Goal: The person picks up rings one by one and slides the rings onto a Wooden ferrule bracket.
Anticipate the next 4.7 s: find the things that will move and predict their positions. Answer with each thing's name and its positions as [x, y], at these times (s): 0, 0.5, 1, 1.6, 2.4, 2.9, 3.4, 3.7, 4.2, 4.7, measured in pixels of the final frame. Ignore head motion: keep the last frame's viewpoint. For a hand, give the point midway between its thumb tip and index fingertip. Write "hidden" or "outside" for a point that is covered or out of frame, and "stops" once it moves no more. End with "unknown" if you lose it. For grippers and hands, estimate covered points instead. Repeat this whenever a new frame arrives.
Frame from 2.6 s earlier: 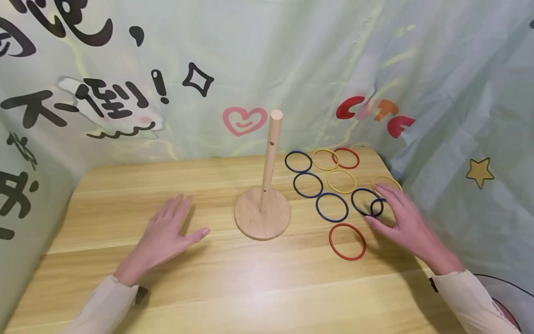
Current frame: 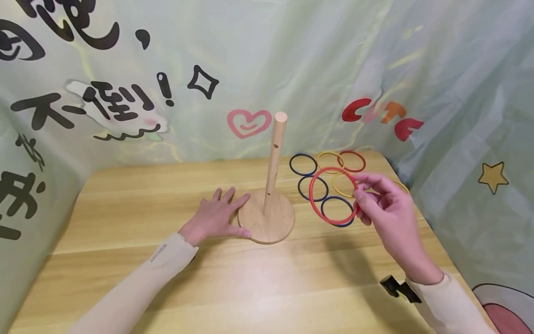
red plastic ring: [335, 196] [321, 147] [285, 130] [273, 176] [266, 211] stops
blue plastic ring: [337, 212] [337, 212] [337, 212] [337, 212] [337, 212] [337, 212] [337, 212] [337, 212] [336, 213] [328, 218]
right hand: [357, 187] [349, 140] [316, 122] [294, 169] [283, 203] [284, 208] [310, 211] [333, 219] [337, 229] [332, 223]

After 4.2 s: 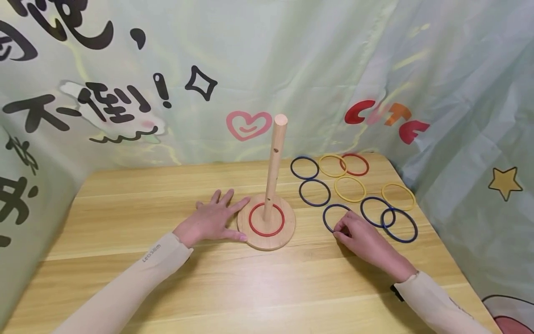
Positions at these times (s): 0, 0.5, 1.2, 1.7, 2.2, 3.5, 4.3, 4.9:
blue plastic ring: [339, 219] [330, 224] [301, 223] [309, 160] [289, 135] [266, 210] [268, 217] [268, 217]
right hand: [340, 235] [335, 229] [321, 208] [336, 153] [320, 133] [284, 203] [288, 212] [320, 204]

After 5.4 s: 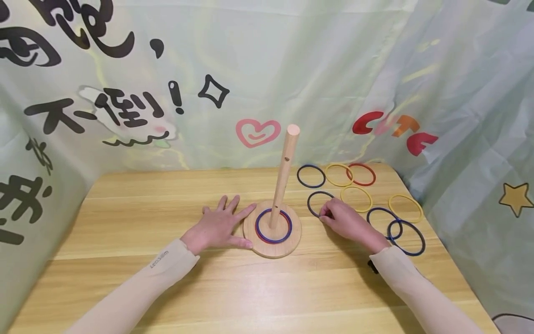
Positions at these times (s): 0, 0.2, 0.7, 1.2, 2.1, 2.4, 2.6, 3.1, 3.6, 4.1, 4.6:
blue plastic ring: [323, 205] [325, 207] [322, 223] [299, 231] [293, 148] [289, 147] [288, 155] [281, 185] [276, 211] [274, 222] [276, 225]
right hand: [325, 219] [327, 219] [329, 225] [318, 219] [326, 143] [319, 142] [316, 150] [303, 179] [295, 204] [290, 215] [296, 215]

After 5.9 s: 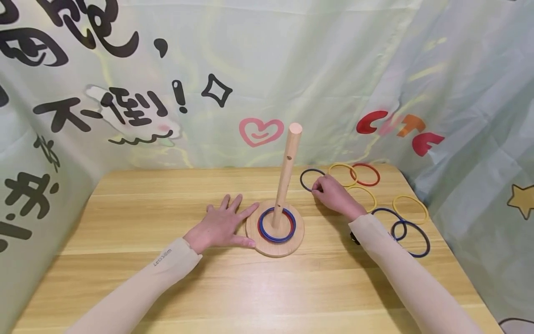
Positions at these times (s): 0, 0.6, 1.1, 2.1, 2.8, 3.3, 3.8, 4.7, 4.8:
blue plastic ring: [315, 180] [317, 193] [316, 208] [329, 194] [297, 141] [286, 164] [279, 195] [276, 221] [276, 222]
right hand: [318, 192] [320, 201] [323, 211] [333, 175] [322, 135] [309, 156] [299, 187] [292, 213] [293, 214]

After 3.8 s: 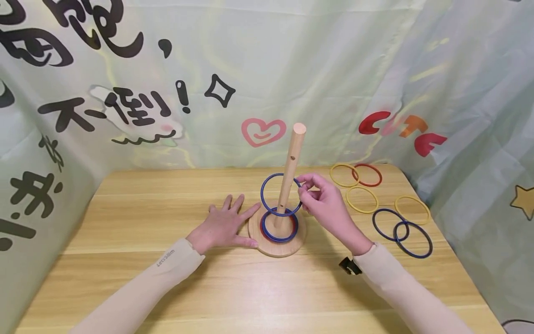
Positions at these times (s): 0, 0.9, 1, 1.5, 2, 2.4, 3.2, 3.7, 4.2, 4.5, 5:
blue plastic ring: [282, 195] [278, 221] stops
blue plastic ring: [413, 239] [413, 239] [413, 239] [413, 239] [413, 239] [413, 239] [413, 239] [413, 239] [416, 240] [420, 234] [387, 210]
right hand: [302, 187] [295, 213] [295, 214] [317, 218] [355, 209] [376, 203] [398, 209] [401, 221] [405, 231] [419, 221] [407, 203]

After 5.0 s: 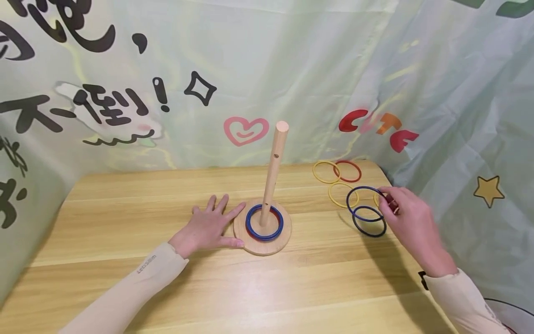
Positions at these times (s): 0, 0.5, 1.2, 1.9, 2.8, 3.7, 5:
blue plastic ring: [367, 204] [329, 203] [293, 163] [271, 160] [266, 212] [264, 220] [264, 220]
right hand: [385, 196] [346, 190] [318, 148] [291, 146] [282, 202] [285, 213] [362, 233]

